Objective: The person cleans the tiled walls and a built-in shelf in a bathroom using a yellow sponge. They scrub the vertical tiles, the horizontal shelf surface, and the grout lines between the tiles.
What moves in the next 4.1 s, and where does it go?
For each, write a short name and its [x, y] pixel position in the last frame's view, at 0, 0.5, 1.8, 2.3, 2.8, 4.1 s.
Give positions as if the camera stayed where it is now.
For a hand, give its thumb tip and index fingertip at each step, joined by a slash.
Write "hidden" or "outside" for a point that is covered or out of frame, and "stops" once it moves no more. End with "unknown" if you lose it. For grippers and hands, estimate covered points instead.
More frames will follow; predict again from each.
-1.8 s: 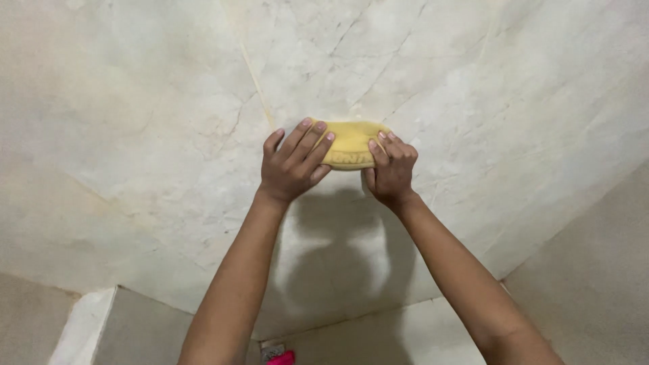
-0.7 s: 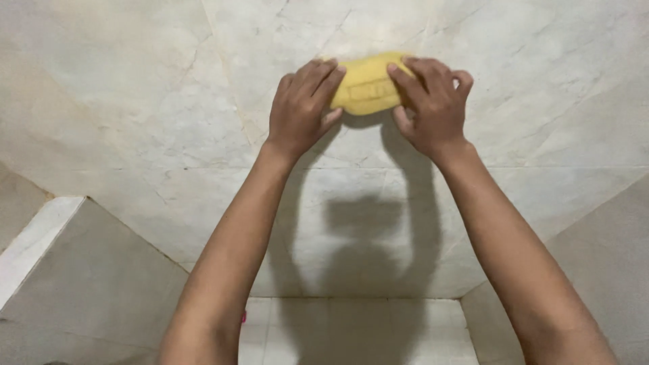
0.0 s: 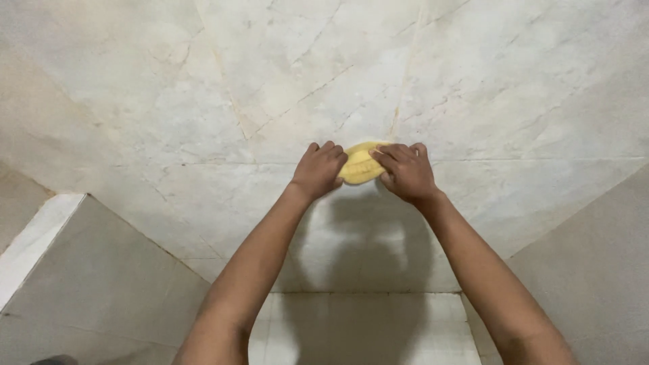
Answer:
yellow sponge: [363, 162] [421, 75] [434, 111] [439, 134] [445, 123] [369, 135]
left hand: [338, 174]/[342, 159] [386, 101]/[398, 62] [400, 133]/[416, 100] [410, 150]/[422, 129] [411, 147]/[425, 110] [346, 154]/[353, 122]
right hand: [386, 170]/[373, 152] [451, 105]/[448, 65] [460, 135]/[459, 96] [460, 150]/[459, 124] [472, 136]/[464, 109] [391, 154]/[386, 123]

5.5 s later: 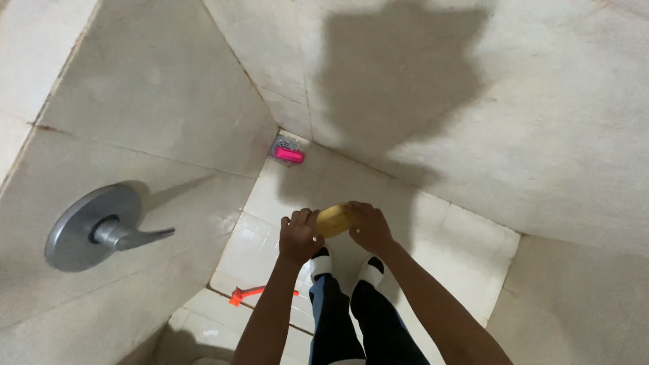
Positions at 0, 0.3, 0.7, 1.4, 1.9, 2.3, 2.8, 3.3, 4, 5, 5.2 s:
yellow sponge: [334, 220] [338, 222] [350, 221] [361, 199] [346, 193] [345, 199] [363, 158] [440, 50] [381, 84] [368, 90] [372, 135]
left hand: [319, 237]/[316, 211] [321, 239]/[321, 212] [335, 238]/[333, 211] [344, 212]/[346, 184] [326, 206]/[331, 179] [327, 208]/[337, 182] [343, 168]/[360, 141] [298, 147]/[305, 110] [300, 135]/[306, 101] [300, 133]/[306, 96] [304, 131]/[309, 97]
right hand: [353, 229]/[345, 206] [359, 236]/[351, 210] [372, 234]/[365, 208] [381, 215]/[378, 186] [366, 203]/[362, 176] [358, 211]/[358, 182] [356, 173]/[373, 140] [419, 84]/[461, 28] [372, 114]/[383, 65] [360, 117]/[357, 70] [366, 144]/[349, 122]

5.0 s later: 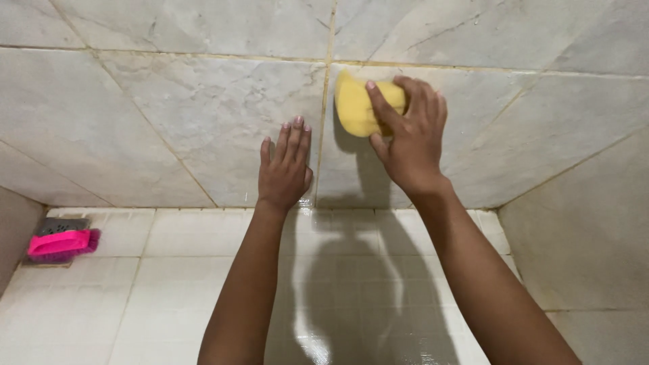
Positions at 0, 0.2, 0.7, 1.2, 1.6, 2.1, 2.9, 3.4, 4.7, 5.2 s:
yellow sponge: [379, 106] [379, 154] [389, 148] [420, 141] [464, 113] [416, 126] [361, 162] [350, 146] [338, 127] [322, 132]
left hand: [302, 165]/[305, 126] [305, 162]/[307, 126] [312, 161]/[320, 123] [315, 159]/[322, 122] [314, 160]/[318, 122] [310, 158]/[312, 123] [290, 170]/[298, 131] [277, 172]/[277, 130] [271, 170]/[270, 127] [271, 173]/[269, 130]
right hand: [372, 136]/[368, 87] [373, 164]/[353, 145] [376, 161]/[362, 141] [403, 161]/[394, 132] [440, 135]/[443, 96] [399, 151]/[397, 114] [353, 175]/[340, 143] [342, 163]/[327, 133] [328, 152]/[311, 116] [315, 160]/[300, 120]

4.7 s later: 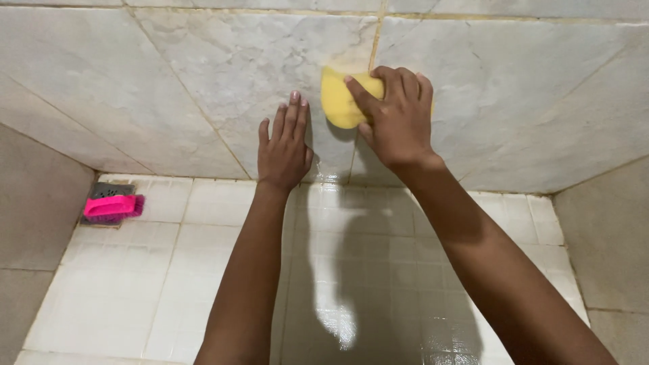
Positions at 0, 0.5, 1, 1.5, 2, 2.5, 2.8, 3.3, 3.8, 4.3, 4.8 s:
yellow sponge: [373, 99] [356, 105] [356, 108] [352, 109] [345, 117] [361, 137] [370, 151] [390, 161] [378, 150] [382, 146] [384, 167]
left hand: [301, 145]/[302, 100] [301, 148]/[301, 102] [299, 150]/[297, 104] [288, 149]/[286, 103] [291, 152]/[288, 104] [293, 147]/[291, 104] [298, 139]/[304, 103] [297, 139]/[307, 93] [298, 137]/[310, 92] [300, 139]/[312, 94] [326, 169]/[340, 133]
right hand: [361, 127]/[345, 87] [347, 135]/[334, 91] [347, 136]/[328, 96] [349, 137]/[332, 98] [338, 143]/[324, 99] [353, 152]/[338, 117] [361, 163]/[346, 135] [382, 168]/[365, 151] [370, 160]/[355, 137] [371, 157]/[359, 137] [378, 173]/[368, 150]

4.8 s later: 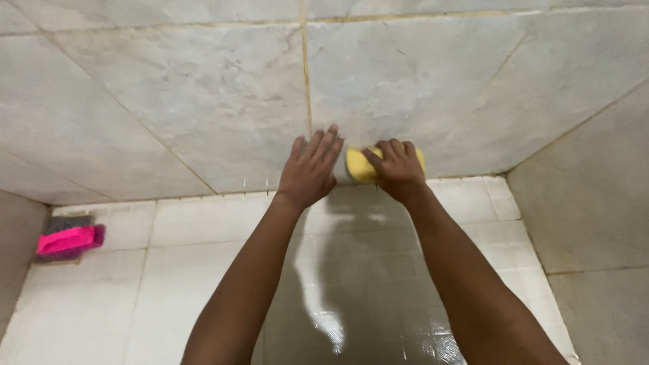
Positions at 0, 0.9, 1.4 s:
yellow sponge: [384, 163] [344, 170] [334, 169]
left hand: [327, 174]/[338, 136] [327, 186]/[327, 154] [319, 187]/[317, 149]
right hand: [379, 171]/[366, 149] [359, 187]/[344, 147] [353, 187]/[333, 156]

